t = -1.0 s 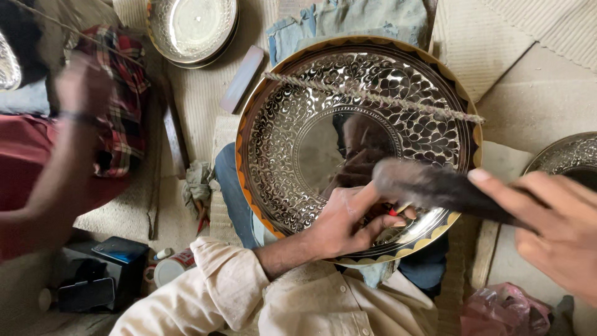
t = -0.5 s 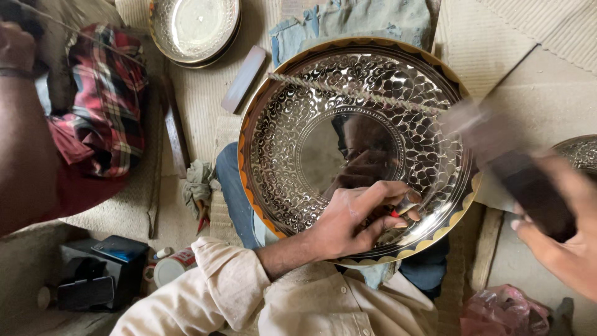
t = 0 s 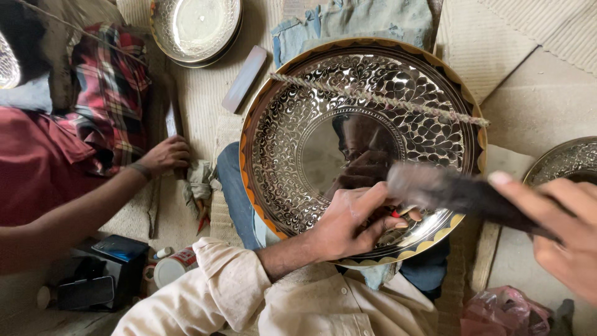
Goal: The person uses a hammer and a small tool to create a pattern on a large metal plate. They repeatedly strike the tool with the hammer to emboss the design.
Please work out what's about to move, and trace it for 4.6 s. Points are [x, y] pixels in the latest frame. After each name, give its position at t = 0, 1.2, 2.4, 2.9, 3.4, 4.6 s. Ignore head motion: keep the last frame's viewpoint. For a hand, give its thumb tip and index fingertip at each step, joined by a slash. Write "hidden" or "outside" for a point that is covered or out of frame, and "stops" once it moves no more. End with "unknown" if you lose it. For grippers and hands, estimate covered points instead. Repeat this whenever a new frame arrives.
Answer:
dark wooden mallet stick: [469, 197] [511, 196] [525, 179] [475, 197] [469, 196] [473, 199]
left hand: [392, 222]/[406, 188] [396, 219]/[411, 193] [400, 220]/[414, 189] [403, 222]/[415, 190] [402, 222]/[418, 192] [391, 216]/[421, 196]
right hand: [527, 225]/[514, 172] [534, 230]/[546, 192] [526, 231]/[529, 182] [529, 229]/[529, 177] [524, 223]/[540, 175] [504, 231]/[532, 182]

